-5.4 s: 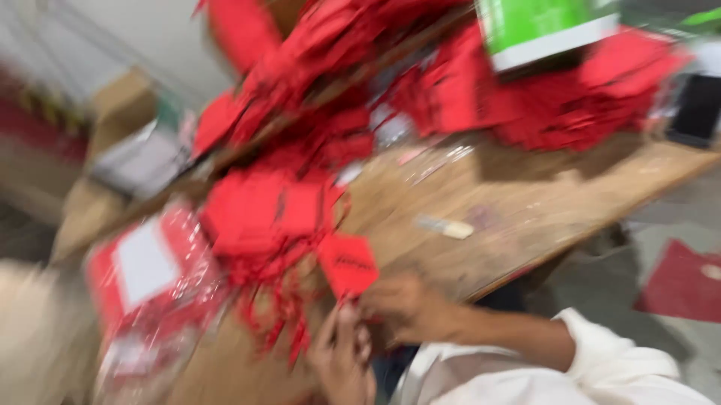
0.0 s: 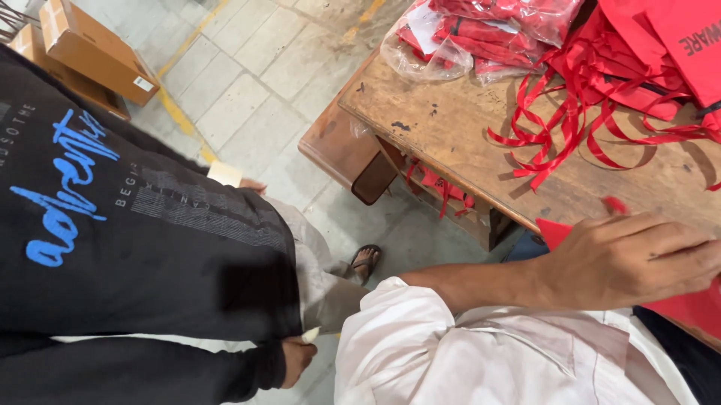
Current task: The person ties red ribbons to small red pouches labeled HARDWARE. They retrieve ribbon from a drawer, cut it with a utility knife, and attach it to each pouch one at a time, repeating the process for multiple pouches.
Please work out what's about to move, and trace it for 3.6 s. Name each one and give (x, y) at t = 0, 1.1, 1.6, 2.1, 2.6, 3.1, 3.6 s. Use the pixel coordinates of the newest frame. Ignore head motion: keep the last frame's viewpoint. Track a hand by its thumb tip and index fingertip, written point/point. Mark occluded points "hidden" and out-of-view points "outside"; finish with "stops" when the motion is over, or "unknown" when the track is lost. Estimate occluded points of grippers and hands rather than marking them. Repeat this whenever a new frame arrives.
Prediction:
red HARDWARE pouch: (670, 299) (651, 299) (651, 277) (712, 299) (690, 295) (670, 278) outside
left hand: (699, 281)/(711, 256) (688, 254)/outside (688, 247)/(698, 252) (715, 251)/outside (693, 253)/(700, 247) (677, 260)/(678, 257) (519, 187)/(521, 176)

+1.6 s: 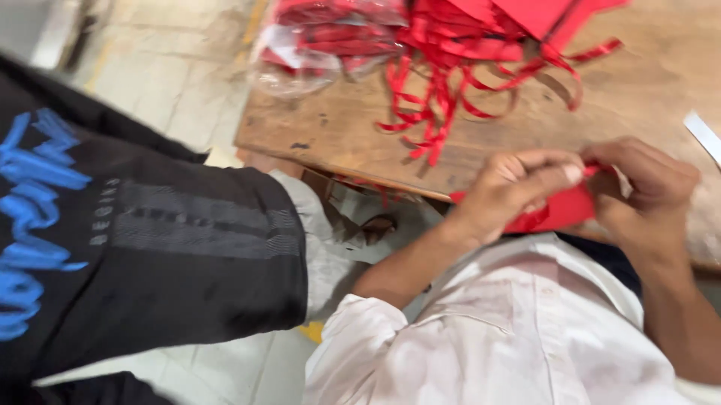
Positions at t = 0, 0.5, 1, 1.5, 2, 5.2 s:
red HARDWARE pouch: (552, 207) (596, 212) (583, 212) (565, 203) outside hidden
left hand: (566, 172)/(576, 173) (585, 169)/(599, 168) (571, 176)/(576, 168) (553, 190)/(557, 185) (422, 164)/(421, 153) (417, 234)/(433, 183)
right hand: (601, 176)/(591, 164) (606, 168)/(627, 161) (629, 177)/(635, 185) (591, 208)/(580, 168) outside unknown

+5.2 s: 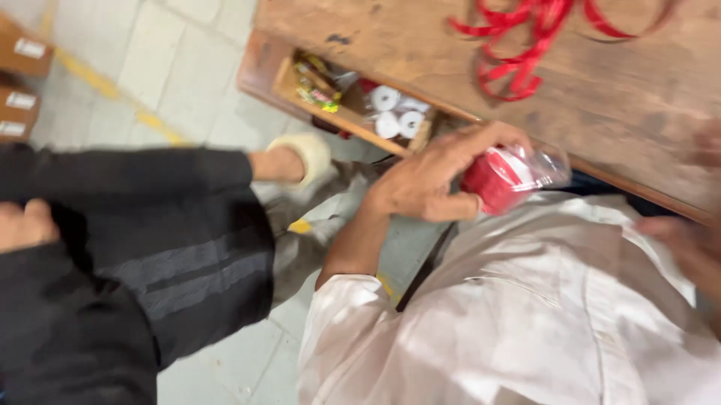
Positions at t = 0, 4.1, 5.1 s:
red ribbon spool: (496, 180) (580, 147) (638, 115)
left hand: (473, 202)/(510, 138) (556, 162)/(583, 102) (612, 143)/(627, 112)

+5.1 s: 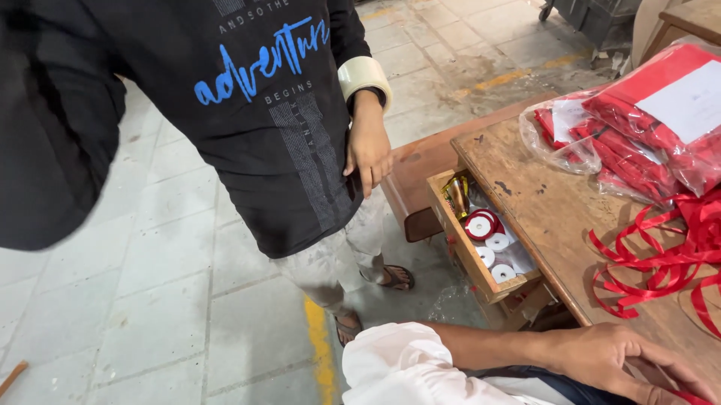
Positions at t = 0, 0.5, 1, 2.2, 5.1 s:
red ribbon spool: (692, 398) outside outside outside hidden
left hand: (663, 404)/(682, 392) outside outside/(689, 403) outside outside

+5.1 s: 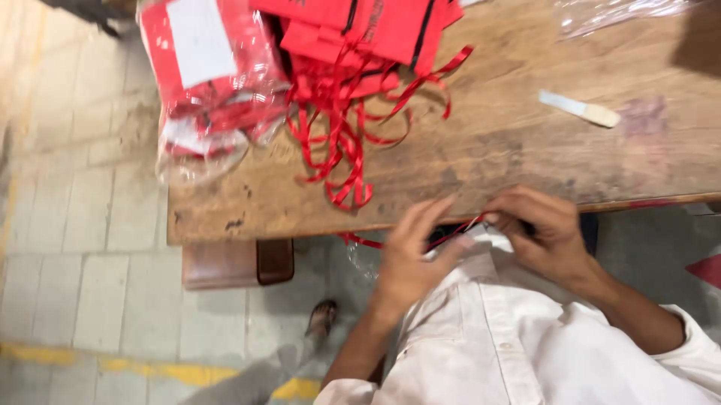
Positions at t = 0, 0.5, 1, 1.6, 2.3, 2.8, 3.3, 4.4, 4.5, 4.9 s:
red HARDWARE pouch: hidden hidden (528, 50) (475, 139) stops
long red ribbon strand: (453, 233) (389, 256) (383, 259) (381, 261) (398, 251) (398, 252) (407, 247) (409, 256) stops
left hand: (462, 236)/(449, 201) (484, 214)/(488, 207) (481, 223)/(485, 217) (481, 233)/(488, 226) (506, 225)/(505, 224) (512, 223)/(510, 211) (505, 239)/(509, 229) (509, 247)/(509, 235) stops

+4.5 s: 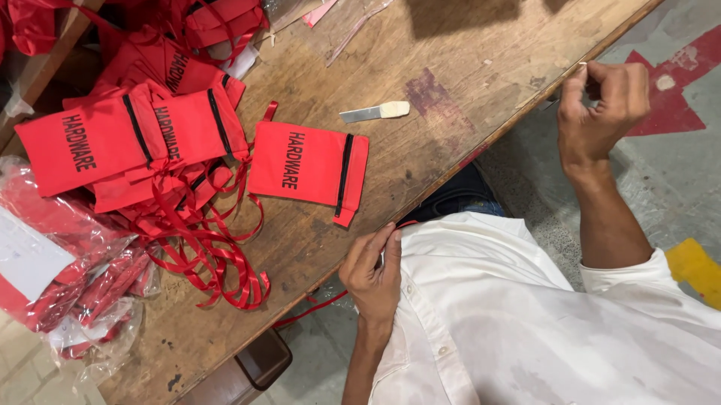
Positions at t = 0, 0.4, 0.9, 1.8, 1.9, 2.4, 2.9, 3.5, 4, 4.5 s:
red HARDWARE pouch: (308, 166) (308, 166) (308, 166) (308, 166) (308, 166) (311, 159) (316, 159) (318, 155) (316, 156) (314, 159)
long red ribbon strand: (319, 306) (317, 305) (320, 300) (374, 221) (386, 225) (366, 189) (374, 172) (370, 171) (397, 195) (393, 192)
left hand: (398, 233)/(390, 223) (399, 232)/(391, 222) (398, 229)/(389, 220) (351, 222)/(336, 207) (354, 211)/(324, 200) (351, 198)/(339, 186) (363, 205)/(362, 182) (367, 196)/(365, 181) stops
right hand: (589, 81)/(585, 77) (587, 98)/(583, 90) (559, 123)/(561, 107) (388, 191)/(388, 198) (386, 184)/(389, 192) (375, 170)/(366, 170) (372, 158)/(376, 163) (369, 159)/(370, 165) (401, 185)/(403, 196) (393, 177)/(397, 190)

